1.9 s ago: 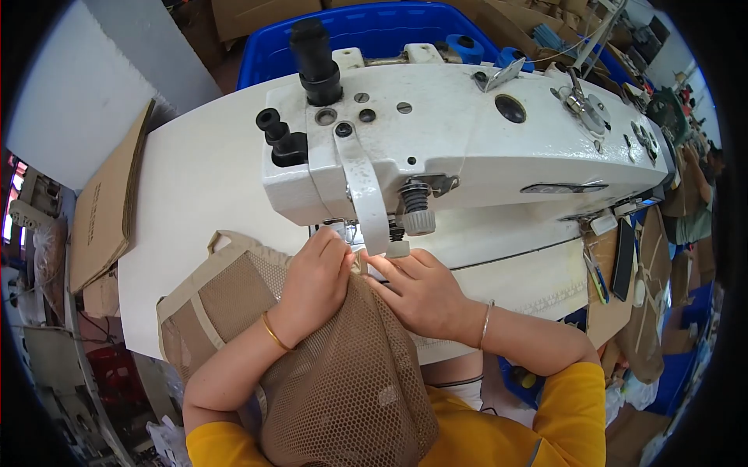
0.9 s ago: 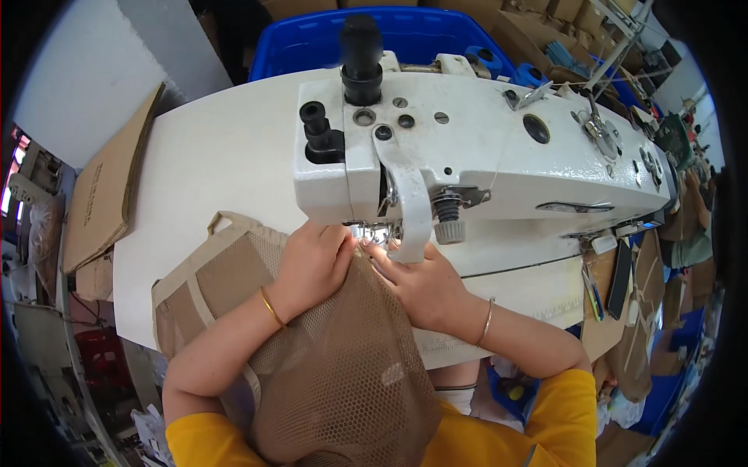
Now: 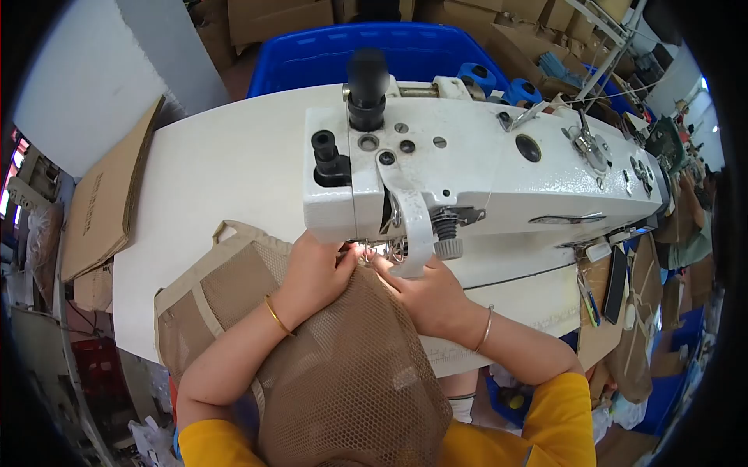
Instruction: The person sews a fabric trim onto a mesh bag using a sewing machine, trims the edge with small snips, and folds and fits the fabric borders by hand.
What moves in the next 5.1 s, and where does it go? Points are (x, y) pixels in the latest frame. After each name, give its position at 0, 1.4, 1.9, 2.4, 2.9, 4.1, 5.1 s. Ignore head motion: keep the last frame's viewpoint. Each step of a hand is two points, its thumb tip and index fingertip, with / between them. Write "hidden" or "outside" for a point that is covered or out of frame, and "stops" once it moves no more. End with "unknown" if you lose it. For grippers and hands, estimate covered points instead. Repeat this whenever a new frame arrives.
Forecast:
left hand: (356, 253)/(348, 244) (349, 253)/(346, 244) (351, 251)/(348, 239) (355, 251)/(351, 240) (350, 251)/(343, 249) (350, 243)/(352, 225) (367, 303)/(358, 274)
right hand: (391, 292)/(375, 271) (391, 292)/(381, 279) (393, 290)/(385, 279) (395, 295)/(393, 289) (393, 296)/(394, 292) (392, 292)/(385, 280) (399, 294)/(389, 281)

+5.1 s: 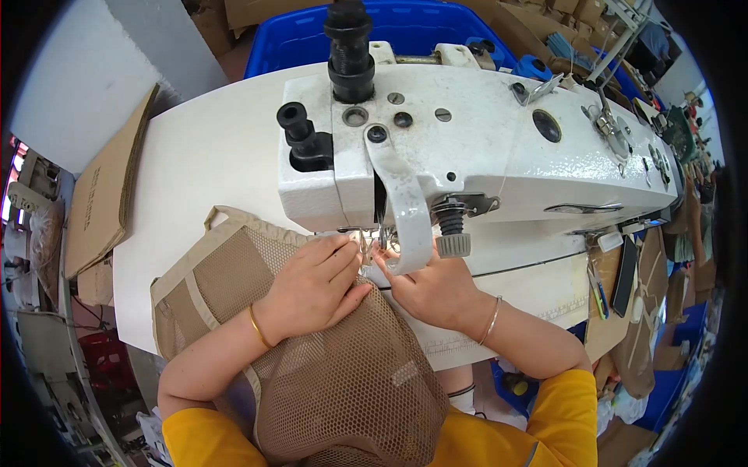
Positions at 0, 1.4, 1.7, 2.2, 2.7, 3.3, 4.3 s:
left hand: (364, 291)/(355, 261) (363, 280)/(357, 252) (361, 280)/(355, 255) (357, 283)/(356, 254) (359, 285)/(359, 256) (358, 283)/(359, 251) (354, 267)/(349, 240)
right hand: (399, 282)/(388, 268) (396, 273)/(392, 271) (397, 280)/(395, 275) (398, 277)/(395, 271) (398, 275)/(393, 272) (398, 275)/(392, 273) (402, 267)/(404, 264)

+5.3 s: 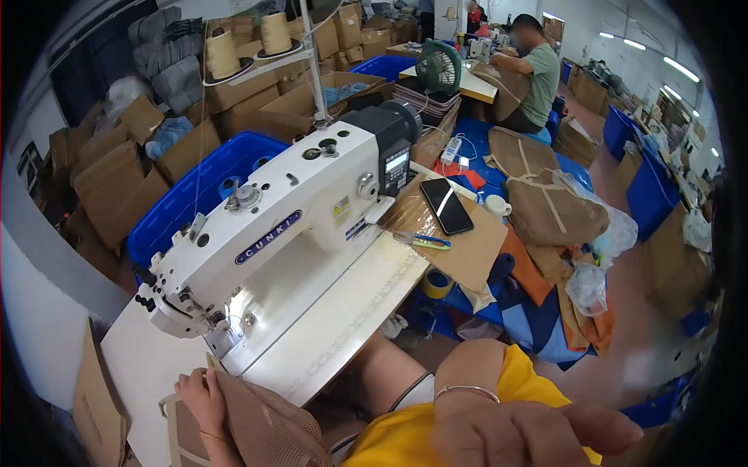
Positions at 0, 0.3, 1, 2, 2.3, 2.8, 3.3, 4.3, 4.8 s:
left hand: (210, 371)/(206, 377) (221, 372)/(219, 378) stops

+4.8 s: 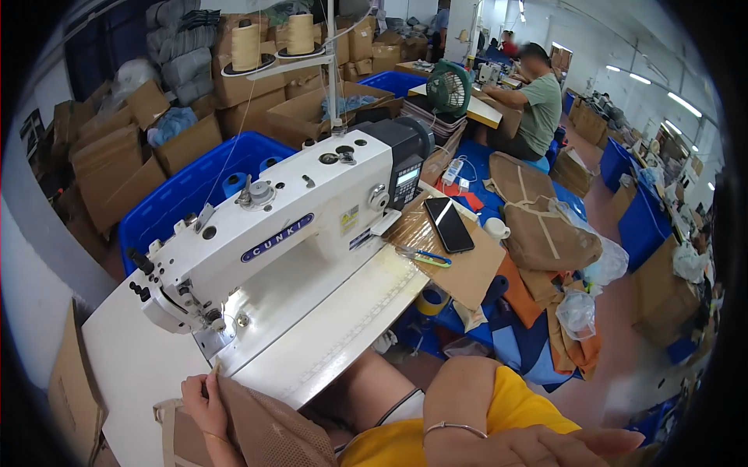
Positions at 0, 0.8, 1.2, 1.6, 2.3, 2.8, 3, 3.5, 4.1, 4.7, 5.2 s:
brown mesh bag with beige trim: (259, 427) (259, 430) (260, 426) (259, 428) (260, 430) (258, 427) (257, 426) (256, 426) (266, 438) outside outside
left hand: (210, 377)/(209, 383) (211, 377)/(210, 383) (211, 377)/(210, 383) (210, 377)/(209, 384) (211, 377)/(209, 383) (211, 377)/(210, 383) (210, 377)/(209, 383) (209, 378)/(209, 384) (210, 376)/(210, 383) (201, 408)/(198, 399) (171, 441)/(152, 420)

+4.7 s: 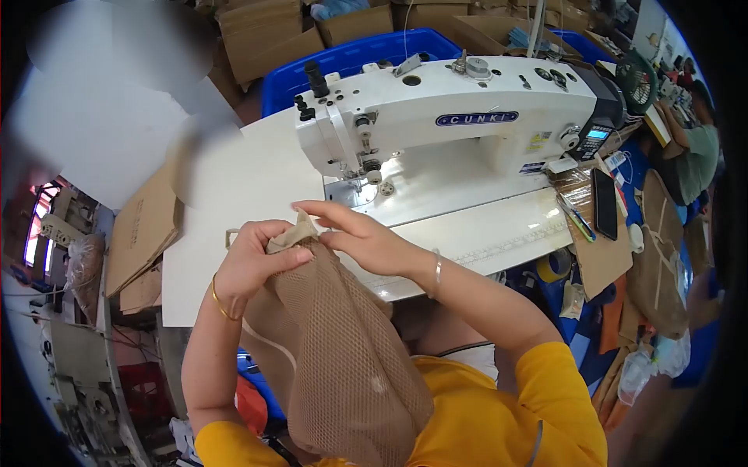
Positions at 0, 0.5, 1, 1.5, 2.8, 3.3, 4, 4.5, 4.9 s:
brown mesh bag with beige trim: (333, 350) (319, 360) (349, 355) (372, 360) (361, 362) (359, 361) (357, 365) stops
left hand: (312, 255)/(311, 245) (257, 279)/(245, 248) (335, 299)/(326, 259) (380, 240)/(392, 246) (382, 236)/(382, 248) (382, 238)/(375, 249) (383, 235)/(375, 256) (370, 251)/(362, 263) (355, 253)/(349, 263)
right hand: (324, 226)/(305, 224) (292, 274)/(303, 284) (370, 297)/(379, 294) (409, 275)/(402, 270) (397, 246)/(396, 236) (400, 265)/(395, 256) (411, 277)/(395, 260) (382, 276)/(389, 289) (374, 277)/(384, 271)

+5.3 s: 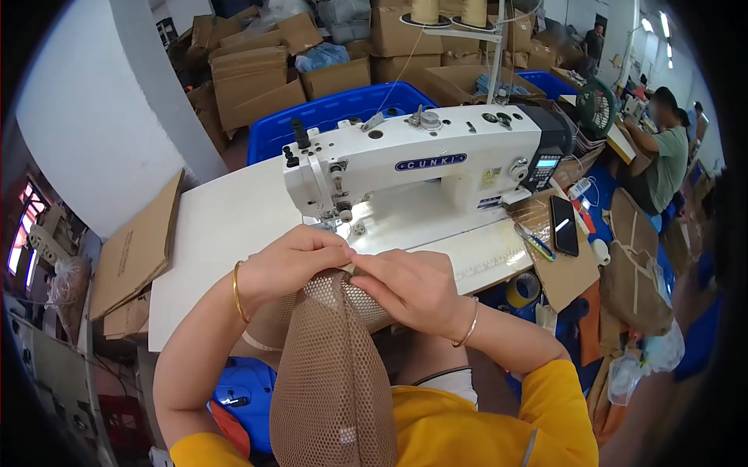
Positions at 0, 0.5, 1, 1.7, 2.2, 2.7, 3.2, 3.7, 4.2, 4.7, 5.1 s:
brown mesh bag with beige trim: (327, 371) (331, 364) (342, 344) (364, 317) (393, 303) (401, 294) (391, 307) (388, 308) (392, 304) (405, 304) (395, 304)
left hand: (351, 251)/(351, 273) (351, 249)/(354, 269) (358, 253)/(355, 269) (372, 262)/(370, 272) (401, 261)/(402, 267) (412, 256)/(411, 262) (402, 259)/(403, 268) (399, 257)/(396, 265) (416, 253)/(414, 261) (445, 241)/(443, 249) (429, 236)/(426, 244)
right hand: (361, 281)/(363, 263) (379, 285)/(366, 266) (392, 284)/(395, 265) (529, 420)/(491, 419) (561, 418)/(527, 419) (583, 405)/(565, 406) (604, 272)/(605, 260) (596, 264)/(600, 254) (607, 263)/(601, 276) (629, 313)/(609, 321) (640, 338)/(623, 341)

